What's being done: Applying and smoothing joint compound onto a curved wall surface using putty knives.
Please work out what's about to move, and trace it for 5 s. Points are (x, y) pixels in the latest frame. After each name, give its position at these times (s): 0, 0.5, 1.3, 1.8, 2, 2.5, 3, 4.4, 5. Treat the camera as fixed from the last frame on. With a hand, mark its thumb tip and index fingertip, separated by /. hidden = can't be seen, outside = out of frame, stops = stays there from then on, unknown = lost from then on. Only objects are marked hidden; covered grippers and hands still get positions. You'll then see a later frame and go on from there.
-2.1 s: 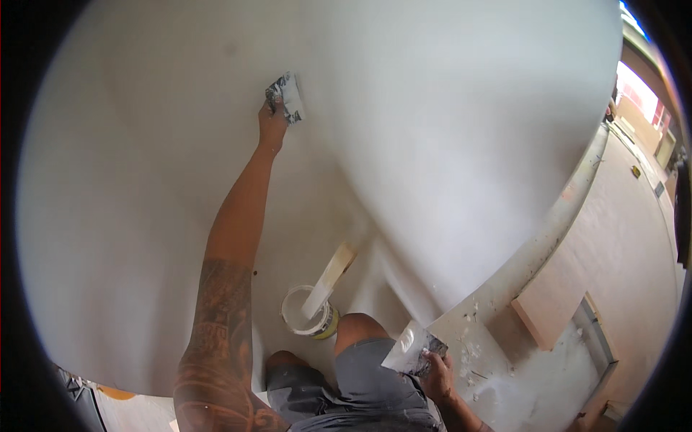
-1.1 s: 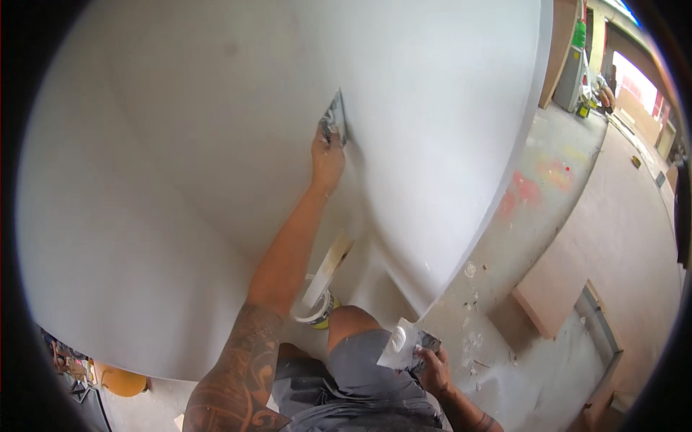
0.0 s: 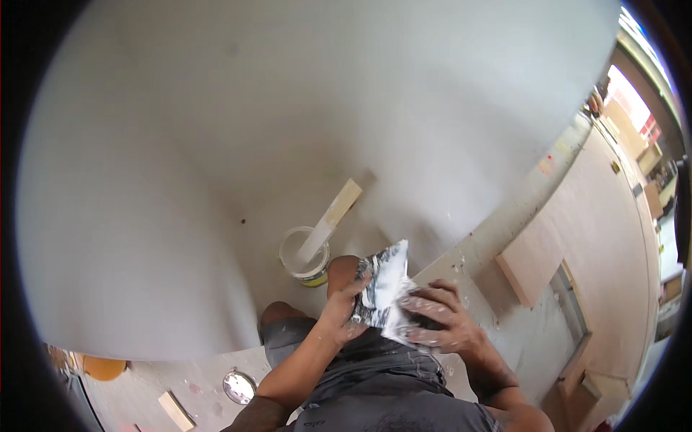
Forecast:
wide metal putty scraper: (381, 283) (288, 228) (281, 316) (291, 310) (292, 313) (294, 320) (302, 303) (358, 313) (324, 103)
smaller metal putty scraper: (409, 316) (387, 219) (344, 32) (323, 242) (334, 276) (311, 248) (315, 223) (394, 302) (397, 303)
yellow-labelled compound bucket: (306, 256) (306, 256) (306, 256) (306, 256) (306, 256) (304, 231) (285, 217) (271, 230) (271, 230)
wooden stirring stick: (330, 220) (330, 220) (330, 220) (330, 220) (330, 220) (335, 194) (300, 177) (283, 189) (283, 189)
left hand: (362, 271)/(380, 265) (262, 239)/(272, 225) (266, 317)/(273, 308) (270, 308)/(280, 299) (273, 312)/(280, 302) (278, 316)/(286, 308) (277, 300)/(293, 287) (343, 307)/(355, 293) (319, 101)/(320, 102)
right hand: (413, 336)/(406, 329) (388, 237)/(385, 215) (330, 40)/(349, 28) (337, 242)/(332, 234) (343, 286)/(341, 279) (324, 245)/(317, 244) (324, 220)/(319, 217) (402, 325)/(385, 314) (412, 315)/(399, 300)

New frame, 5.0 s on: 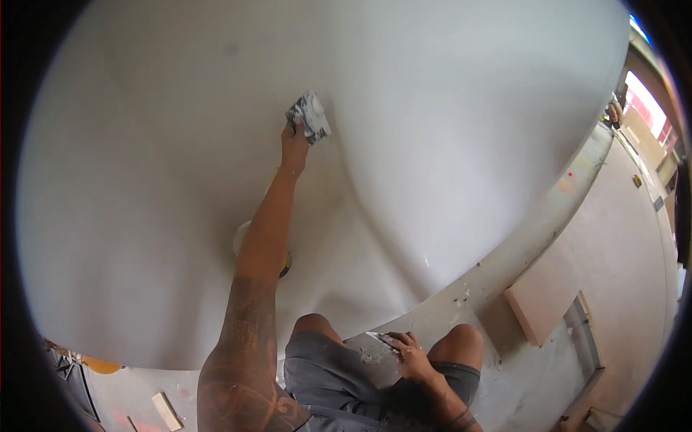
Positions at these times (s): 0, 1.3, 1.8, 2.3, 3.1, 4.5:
wide metal putty scraper: (309, 118) (325, 111) (422, 269) (397, 356) (344, 345) (338, 121)
smaller metal putty scraper: (382, 339) (371, 371) (387, 363) (422, 352) (376, 339) (392, 354)
left hand: (302, 117)/(306, 117) (320, 118)/(324, 118) (402, 286)/(422, 260) (377, 367)/(405, 357) (330, 333)/(351, 329) (333, 125)/(336, 120)
right hand: (397, 353)/(383, 337) (387, 388)/(369, 372) (403, 378)/(388, 361) (433, 342)/(426, 337) (384, 367)/(364, 352) (405, 368)/(391, 352)

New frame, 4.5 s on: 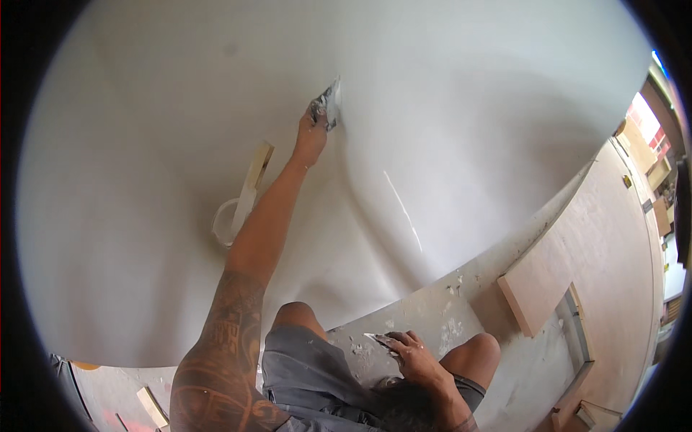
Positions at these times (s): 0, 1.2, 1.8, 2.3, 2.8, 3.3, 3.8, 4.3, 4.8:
wide metal putty scraper: (328, 106) (383, 361) (345, 326) (292, 140) (300, 67) (317, 106) (382, 199) (404, 333) (349, 334)
smaller metal putty scraper: (382, 341) (401, 326) (348, 355) (379, 321) (377, 330) (375, 334) (373, 337) (411, 331) (405, 324)
left hand: (322, 110)/(325, 106) (378, 370)/(391, 360) (331, 317)/(349, 318) (277, 141)/(282, 140) (296, 62)/(301, 64) (314, 102)/(318, 105) (373, 215)/(376, 201) (380, 348)/(410, 330) (335, 347)/(360, 328)
right hand: (396, 355)/(381, 339) (415, 340)/(404, 333) (368, 376)/(346, 367) (393, 335)/(378, 316) (392, 345)/(382, 329) (390, 347)/(378, 331) (392, 350)/(376, 333) (401, 333)/(396, 324) (414, 348)/(416, 327)

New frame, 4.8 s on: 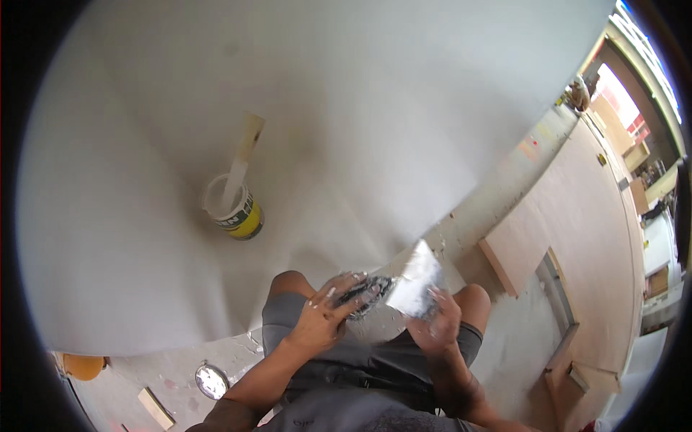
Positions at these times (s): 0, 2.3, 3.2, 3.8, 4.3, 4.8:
wide metal putty scraper: (365, 295) (357, 234) (357, 299) (235, 274) (232, 281) (234, 260)
smaller metal putty scraper: (417, 282) (431, 288) (381, 334) (284, 195) (248, 170) (241, 185)
wooden stirring stick: (242, 161) (242, 161) (242, 161) (242, 161) (234, 157) (226, 152)
left hand: (350, 310)/(377, 287) (353, 245)/(356, 235) (349, 285)/(368, 288) (211, 272)/(224, 260) (211, 280)/(221, 270) (213, 264)/(219, 255)
right hand: (429, 305)/(428, 284) (427, 306)/(441, 290) (390, 347)/(374, 340) (287, 194)/(284, 189) (223, 151)/(238, 156) (213, 160)/(239, 164)

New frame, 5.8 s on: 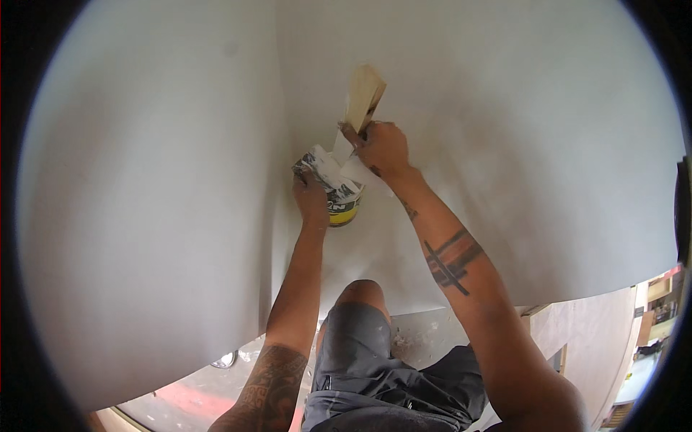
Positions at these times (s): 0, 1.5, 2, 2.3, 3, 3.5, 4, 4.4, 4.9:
wide metal putty scraper: (327, 175) (396, 225) (377, 249) (422, 156) (432, 118) (438, 121) (443, 100) (445, 130) (459, 199)
smaller metal putty scraper: (362, 170) (400, 264) (425, 280) (449, 275) (473, 335) (485, 339) (477, 346) (484, 351) (486, 360)
wooden stirring stick: (358, 113) (366, 151) stops
left hand: (306, 169)/(315, 166) (383, 245)/(392, 237) (368, 237)/(377, 233) (410, 149)/(414, 147) (429, 117)/(431, 115) (433, 121)/(437, 118) (440, 101)/(441, 96) (444, 129)/(444, 124) (458, 206)/(457, 197)
right hand: (340, 130)/(365, 144) (412, 281)/(402, 262) (432, 299)/(426, 279) (451, 291)/(448, 269) (473, 348)/(470, 331) (489, 354)/(488, 338) (484, 367)/(483, 352) (491, 371)/(492, 354) (493, 378)/(494, 362)

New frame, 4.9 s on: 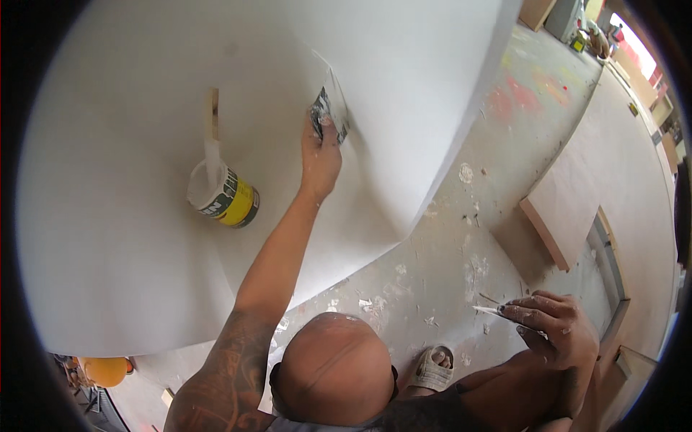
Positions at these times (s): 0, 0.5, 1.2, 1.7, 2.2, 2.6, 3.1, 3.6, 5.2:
wide metal putty scraper: (331, 110) (419, 226) (308, 249) (296, 234) (259, 141) (265, 32) (274, 30) (323, 75) (342, 235)
smaller metal putty scraper: (497, 312) (496, 317) (368, 239) (314, 233) (344, 230) (380, 260) (385, 266) (376, 254) (342, 244)
left hand: (331, 118)/(330, 111) (418, 240)/(419, 209) (315, 262)/(318, 249) (272, 224)/(292, 217) (233, 147)/(247, 138) (257, 30)/(263, 30) (268, 30)/(273, 29) (319, 87)/(325, 80) (332, 219)/(354, 223)
right hand: (525, 333)/(511, 311) (526, 341)/(511, 317) (373, 261)/(379, 245) (326, 251)/(294, 225) (361, 248)/(342, 226) (387, 277)/(377, 253) (387, 280)/(379, 257) (385, 273)/(375, 250) (374, 277)/(347, 255)

